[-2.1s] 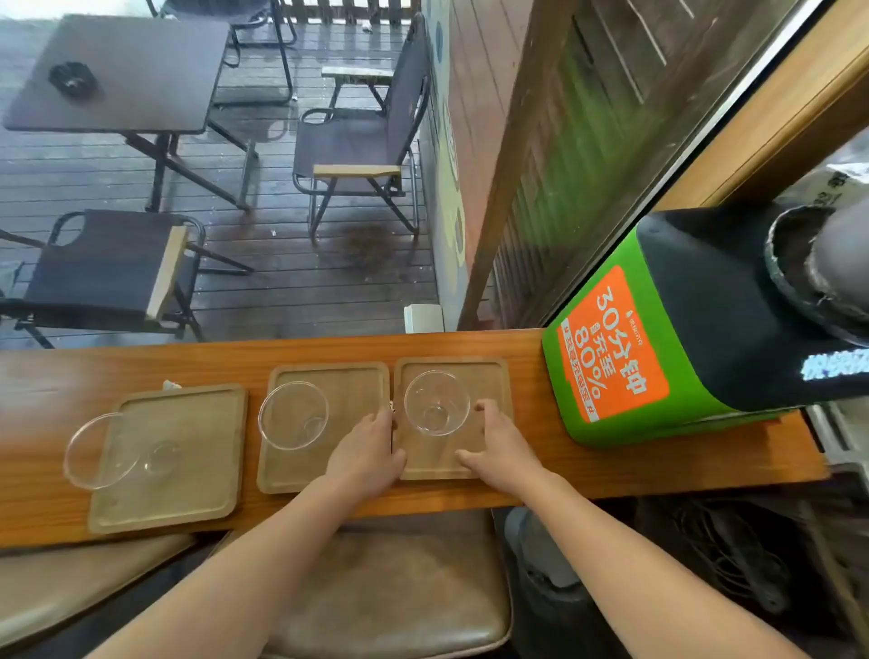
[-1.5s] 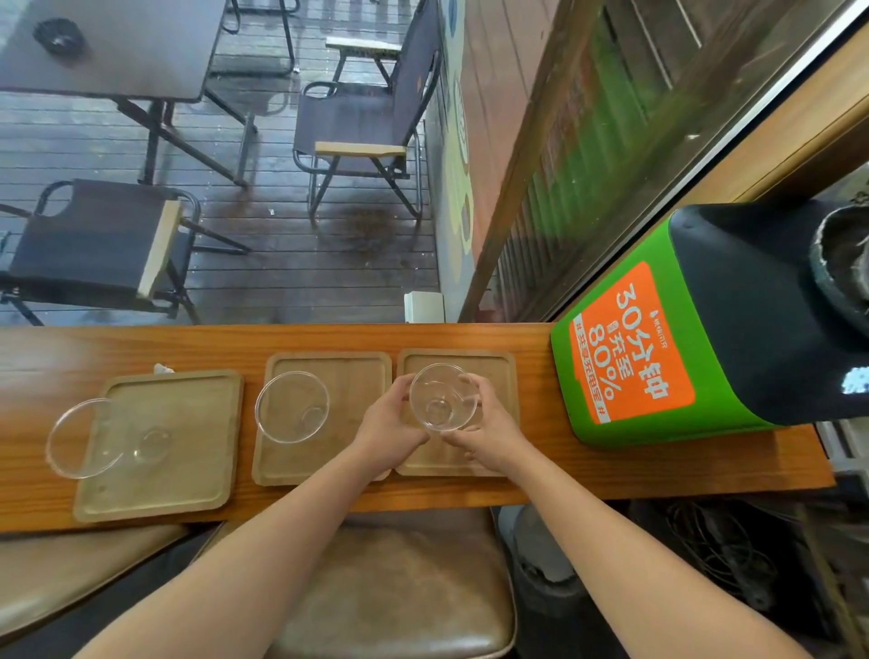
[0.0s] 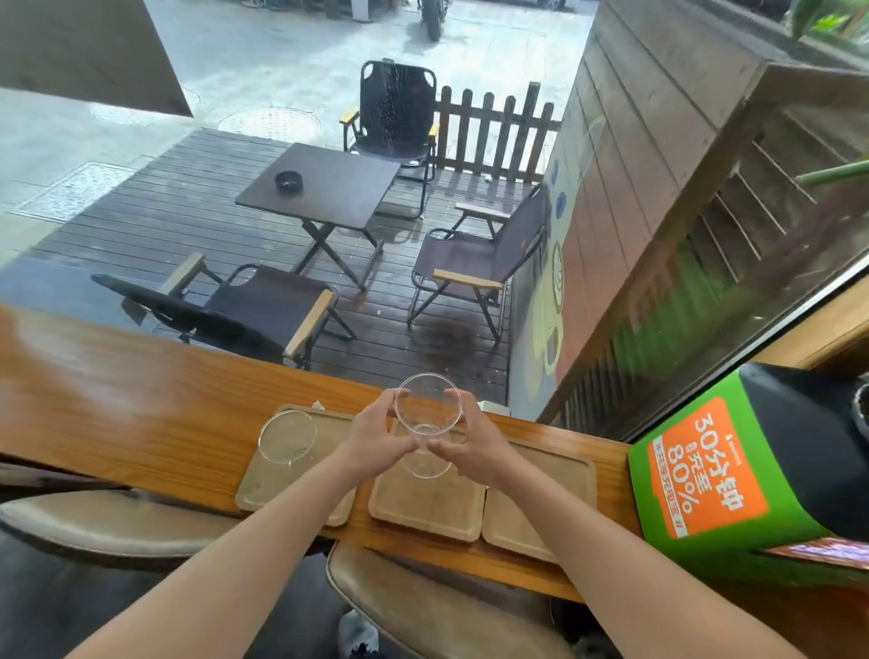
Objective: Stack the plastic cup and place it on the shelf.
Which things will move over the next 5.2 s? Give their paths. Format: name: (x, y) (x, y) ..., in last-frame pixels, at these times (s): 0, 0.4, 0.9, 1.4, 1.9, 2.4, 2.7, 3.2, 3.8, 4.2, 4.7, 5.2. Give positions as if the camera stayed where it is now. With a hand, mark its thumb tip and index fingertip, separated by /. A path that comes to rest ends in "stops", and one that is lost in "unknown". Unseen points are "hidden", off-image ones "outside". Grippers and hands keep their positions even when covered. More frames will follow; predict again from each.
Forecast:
clear plastic cup: (428, 406) (406, 401) (419, 421) (426, 439) (424, 447) stops
clear plastic cup: (288, 439) (288, 439) (288, 439) (288, 439) (288, 439) (288, 439) (288, 439) (292, 441) (305, 416) (368, 355) (443, 391) (438, 419)
left hand: (426, 439)/(411, 392) (404, 432)/(389, 387) (414, 449)/(402, 405) (414, 457)/(408, 422) (404, 451)/(398, 415) (314, 446)/(310, 424) (274, 462)/(268, 441) (280, 474)/(263, 436) (311, 441)/(295, 407) (366, 383)/(354, 349) (435, 423)/(430, 388) (428, 446)/(424, 409)
right hand: (422, 444)/(443, 392) (400, 438)/(420, 386) (414, 453)/(434, 401) (423, 463)/(439, 418) (425, 451)/(450, 403) (337, 440)/(351, 409) (306, 456)/(325, 419) (301, 469)/(316, 423) (303, 444)/(319, 404) (360, 388)/(381, 352) (432, 429)/(459, 389) (430, 452)/(453, 412)

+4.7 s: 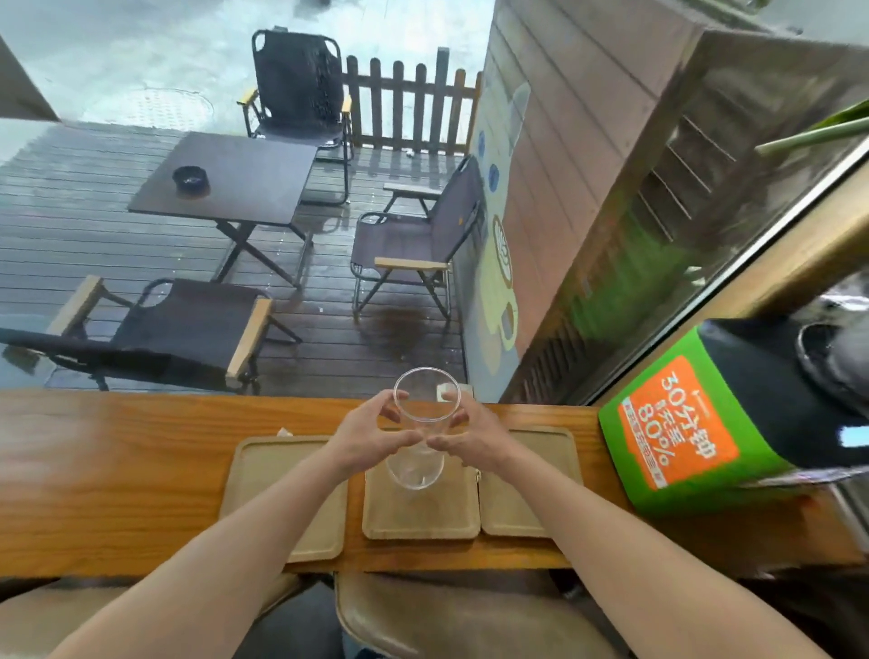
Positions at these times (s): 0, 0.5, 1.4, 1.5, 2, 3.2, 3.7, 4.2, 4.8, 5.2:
clear plastic cup: (426, 398) (425, 426) (417, 456) (417, 456) (413, 462) (639, 544) outside outside outside outside
left hand: (426, 435)/(411, 397) (421, 460)/(407, 419) (410, 485)/(393, 432) (408, 485)/(392, 434) (402, 504)/(385, 464) (631, 600)/(631, 541) outside outside outside outside
right hand: (424, 442)/(441, 392) (424, 464)/(437, 415) (427, 488)/(436, 440) (430, 488)/(438, 441) (434, 502)/(443, 467) (614, 582)/(642, 557) outside outside outside outside

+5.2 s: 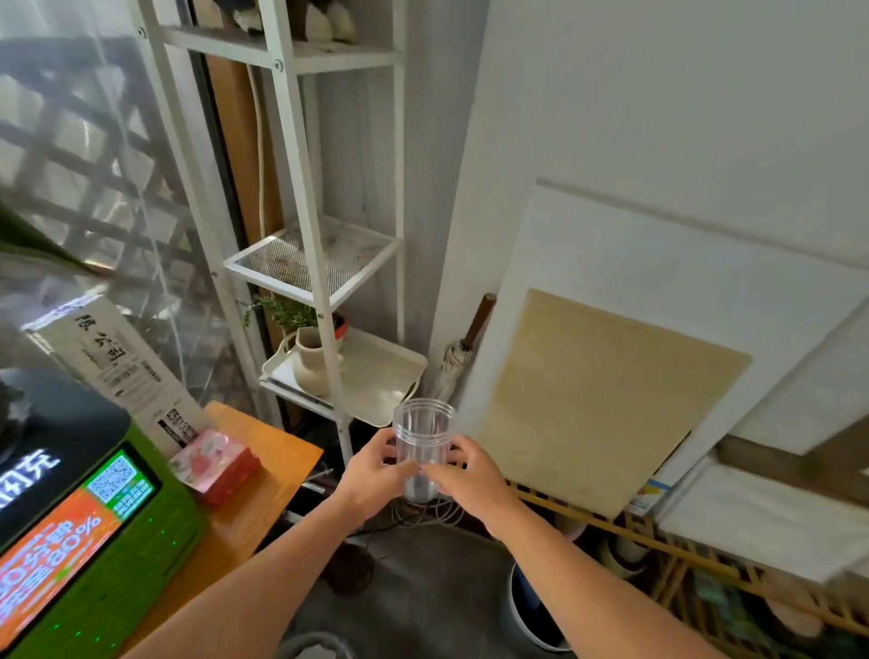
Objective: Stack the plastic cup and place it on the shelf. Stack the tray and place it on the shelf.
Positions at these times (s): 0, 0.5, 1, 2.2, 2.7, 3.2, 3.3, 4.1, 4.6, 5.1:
clear plastic cup: (424, 442) (418, 389) (398, 358) (388, 371) (388, 371) (388, 371) (388, 371) hidden hidden hidden
left hand: (422, 463)/(411, 433) (422, 399)/(406, 387) (402, 374)/(390, 357) (390, 385)/(377, 383) (353, 511)/(342, 500) outside outside outside outside outside
right hand: (417, 464)/(432, 441) (415, 403)/(422, 391) (404, 369)/(405, 359) (403, 381)/(405, 373) (380, 477)/(370, 470) outside outside outside outside outside

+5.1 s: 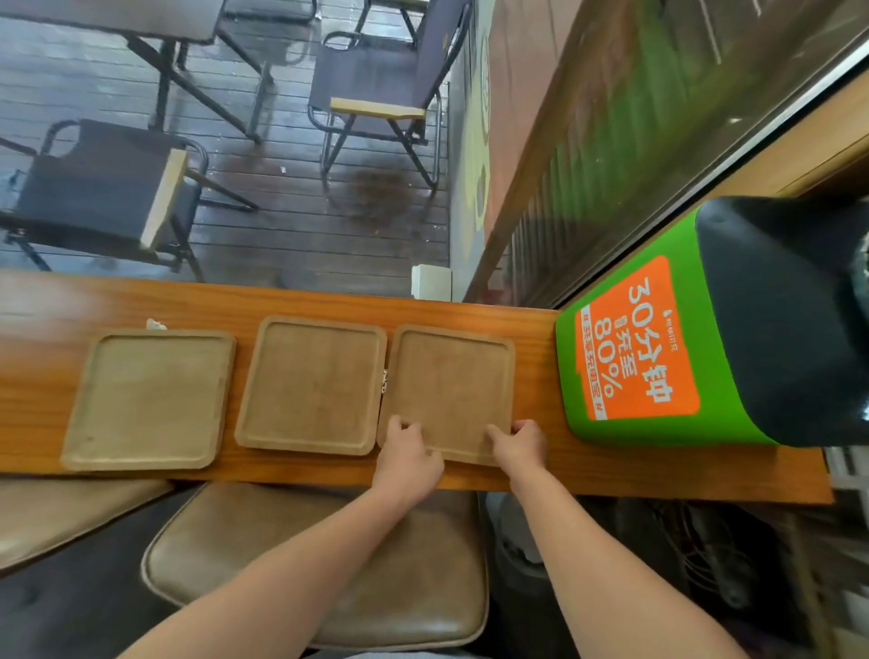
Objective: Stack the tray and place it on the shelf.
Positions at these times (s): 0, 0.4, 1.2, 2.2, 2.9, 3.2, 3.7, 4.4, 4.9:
square wooden tray: (449, 394) (459, 389) (362, 373) (330, 376) (325, 379) (324, 379) (342, 377) stops
square wooden tray: (151, 399) (151, 399) (151, 399) (151, 399) (151, 399) (151, 399) (151, 399) (141, 405) (188, 397)
left hand: (433, 448)/(423, 430) (404, 425)/(385, 413) (305, 407)/(287, 395) (239, 412)/(241, 393) (232, 422)/(237, 407) (235, 432)/(235, 423) (121, 410)/(120, 408) (72, 402)/(76, 401) (130, 403)/(128, 388)
right hand: (488, 425)/(508, 426) (505, 417)/(506, 412) (408, 403)/(414, 392) (357, 419)/(383, 399) (359, 418)/(376, 393) (359, 415)/(381, 394) (208, 399)/(235, 386) (160, 397)/(239, 386) (221, 394)/(270, 385)

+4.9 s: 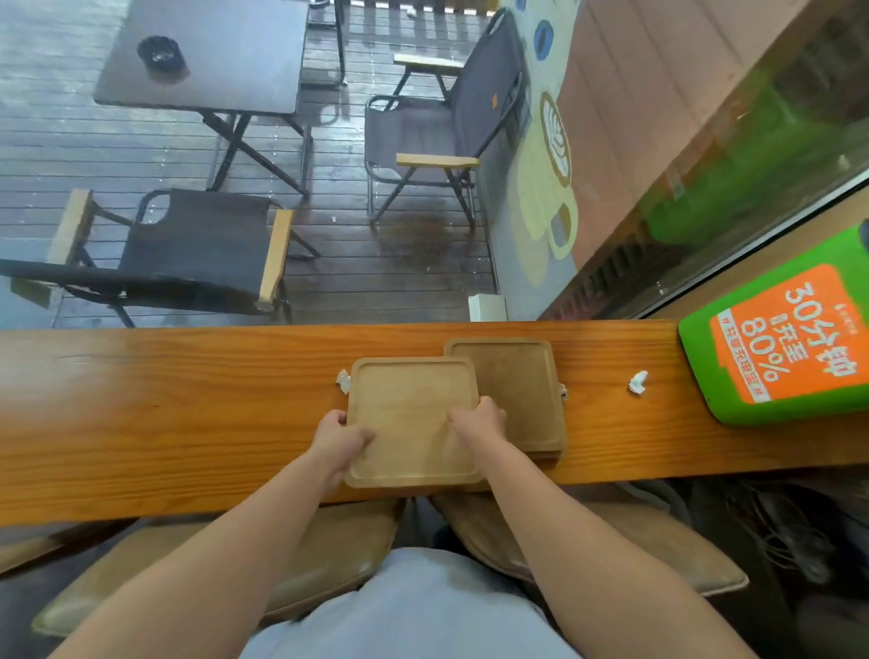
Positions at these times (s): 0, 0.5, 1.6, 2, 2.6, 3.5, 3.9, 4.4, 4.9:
square wooden tray: (516, 391) (516, 391) (516, 391) (516, 391) hidden hidden (521, 463) (608, 555) outside
square wooden tray: (535, 457) (535, 457) (535, 457) (535, 457) hidden hidden (534, 492) (633, 613) outside
square wooden tray: (413, 421) (504, 392) (500, 390) (502, 392) (502, 394) (529, 383) (556, 395) (698, 518) outside
left hand: (374, 431)/(357, 419) (462, 395)/(451, 393) (457, 397)/(447, 400) (457, 398)/(444, 400) (473, 393)/(438, 401) (506, 359)/(482, 376) (512, 337)/(505, 368) (692, 444)/(626, 445) outside
right hand: (452, 414)/(476, 404) (543, 388)/(560, 380) (542, 386)/(555, 388) (545, 386)/(560, 387) (537, 395)/(554, 390) (570, 392)/(573, 385) (613, 401)/(604, 388) (818, 543)/(766, 528) outside

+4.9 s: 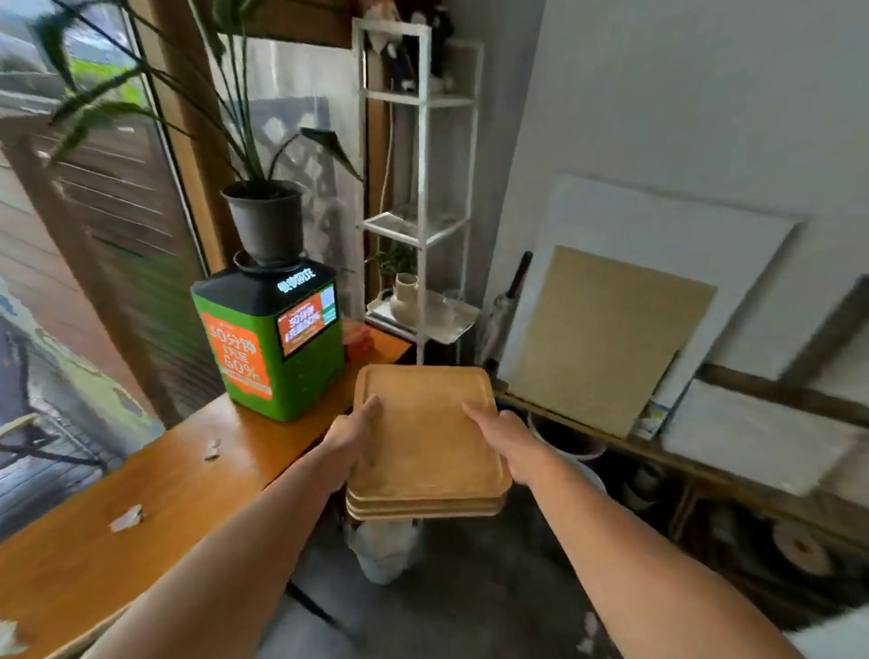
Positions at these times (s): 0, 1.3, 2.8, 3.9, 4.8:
square wooden tray: (426, 507) (501, 328) (448, 225) (439, 232) hidden
square wooden tray: (426, 515) (501, 332) (450, 227) (442, 233) hidden
square wooden tray: (426, 433) (507, 286) (433, 205) (420, 213) (425, 213)
left hand: (381, 394)/(375, 424) (483, 261)/(469, 284) (409, 206)/(408, 217) (400, 217)/(394, 227) (456, 229)/(449, 236)
right hand: (462, 395)/(478, 416) (532, 270)/(540, 293) (433, 191)/(435, 205) (422, 207)/(423, 211) (458, 223)/(457, 225)

